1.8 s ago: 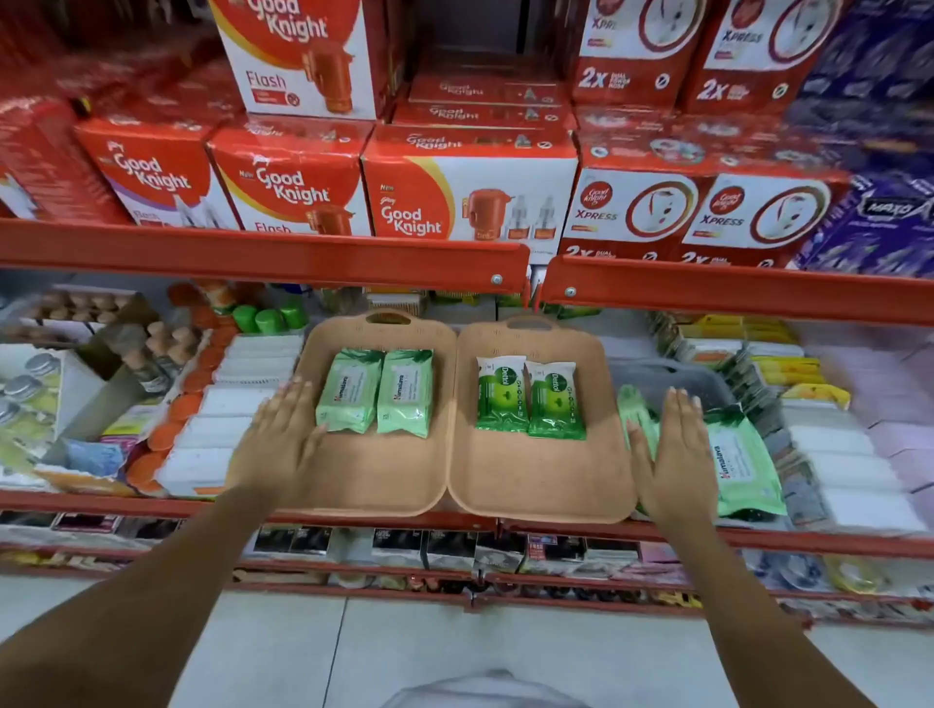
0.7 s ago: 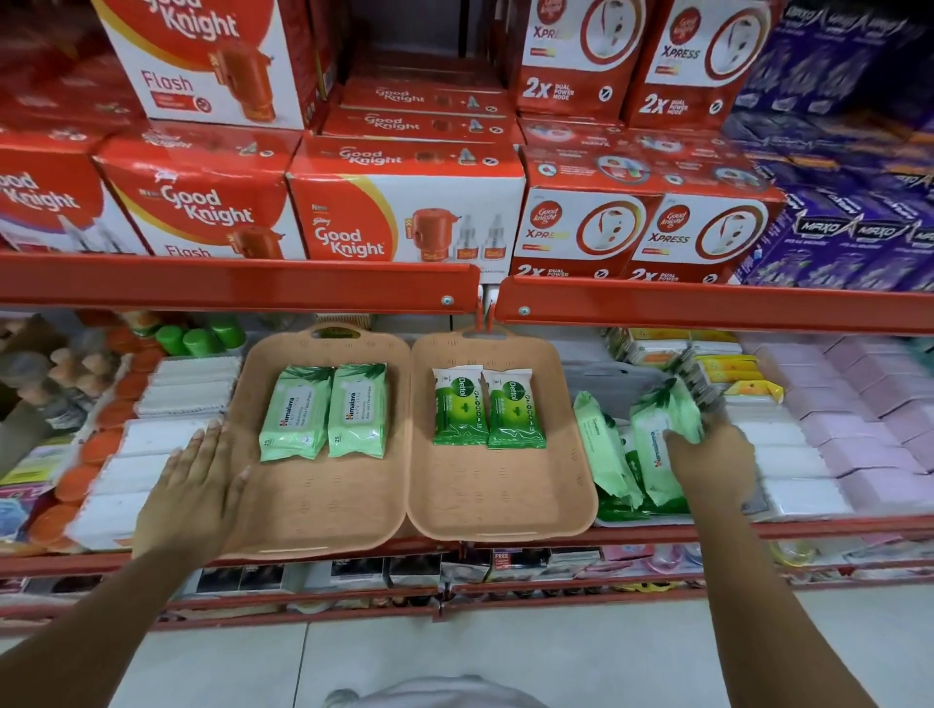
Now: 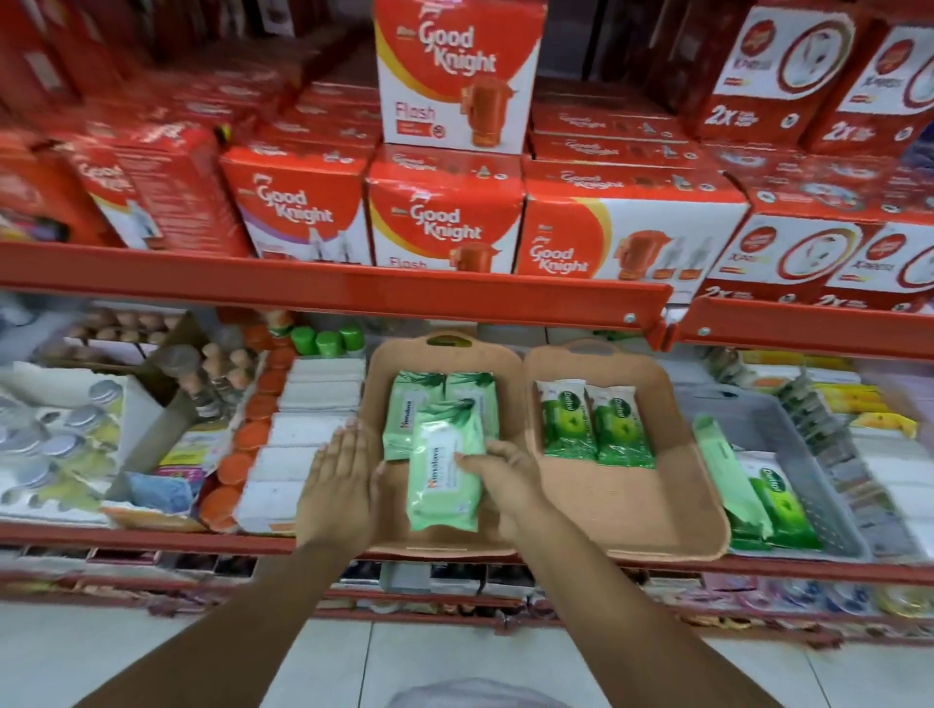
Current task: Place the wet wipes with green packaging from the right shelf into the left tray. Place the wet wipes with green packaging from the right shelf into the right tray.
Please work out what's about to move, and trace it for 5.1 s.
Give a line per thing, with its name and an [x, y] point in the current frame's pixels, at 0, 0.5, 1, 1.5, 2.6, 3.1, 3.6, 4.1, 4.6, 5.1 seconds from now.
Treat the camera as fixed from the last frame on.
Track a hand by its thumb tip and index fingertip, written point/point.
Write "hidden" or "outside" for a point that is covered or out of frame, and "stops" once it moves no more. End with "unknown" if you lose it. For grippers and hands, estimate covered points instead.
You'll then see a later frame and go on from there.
light green Himalaya wipes pack: [444, 467] [408, 480] stops
light green Himalaya wipes pack: [730, 479] [730, 479] [730, 479] [730, 479] [753, 490] [746, 464] [524, 451] [472, 479] stops
right hand: [452, 464]/[465, 454] [414, 483]/[431, 472] [543, 441]/[565, 393] [738, 452]/[764, 439] [736, 457]/[764, 441] [758, 441]/[758, 432] [537, 432]/[546, 420] [484, 460]/[499, 443] [511, 462]/[533, 412] [719, 458]/[737, 434]

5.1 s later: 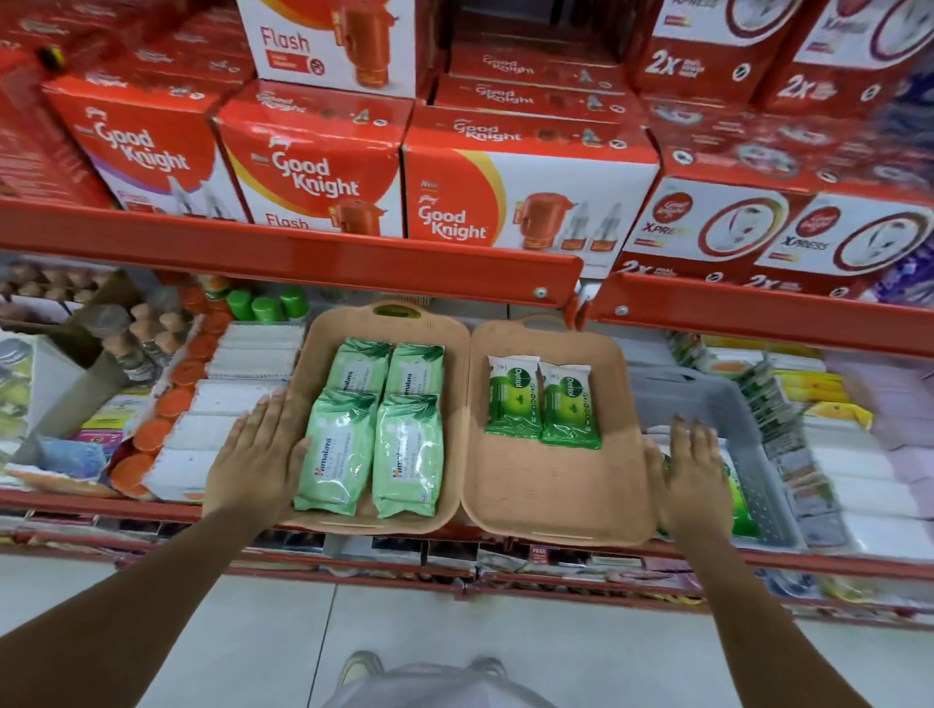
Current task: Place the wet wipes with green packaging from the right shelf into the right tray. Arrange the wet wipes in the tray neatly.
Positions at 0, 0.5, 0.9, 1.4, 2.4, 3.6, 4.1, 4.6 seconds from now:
green and white Dettol wipes pack: [736, 496] [710, 473] [718, 468] [572, 417] [515, 458] stops
green and white Dettol wipes pack: [669, 485] [669, 485] [669, 485] [669, 485] [666, 476] [634, 411] [572, 446] [569, 453]
left hand: [301, 438]/[282, 396] [304, 438]/[283, 394] [304, 438]/[281, 396] [300, 437]/[277, 395] [303, 438]/[282, 394] [303, 438]/[282, 399] [302, 437]/[283, 398] [320, 443]/[301, 399]
right hand: [654, 443]/[681, 419] [697, 472]/[717, 463] [714, 470]/[724, 457] [572, 427]/[580, 402] [674, 461]/[680, 431] [627, 429]/[635, 399] [562, 466]/[566, 434] [453, 429]/[464, 388]

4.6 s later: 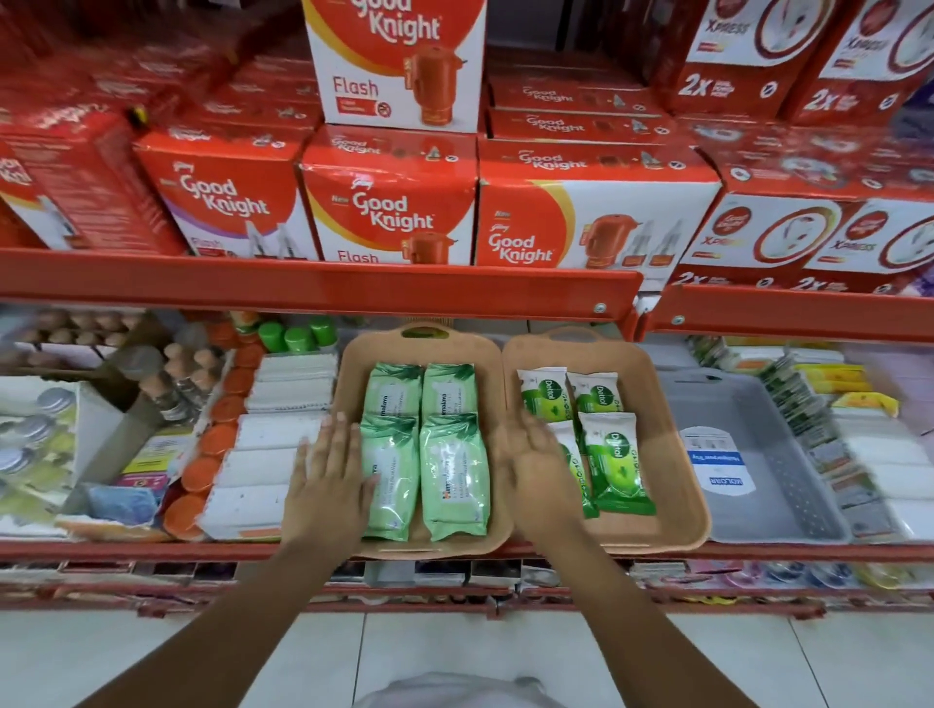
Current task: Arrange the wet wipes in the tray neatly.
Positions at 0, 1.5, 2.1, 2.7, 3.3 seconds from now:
green and white Dettol wipes pack: [572, 469] [572, 469] [572, 469] [564, 468] [559, 487]
green and white Dettol wipes pack: [616, 463] [616, 463] [616, 463] [617, 453] [622, 482]
left hand: [372, 470]/[346, 427] [411, 480]/[398, 439] [412, 476]/[398, 437] [581, 469]/[568, 423] [591, 496]/[569, 449]
right hand: [504, 446]/[509, 404] [426, 479]/[439, 438] [425, 473]/[441, 437] [608, 454]/[606, 414] [613, 503]/[604, 443]

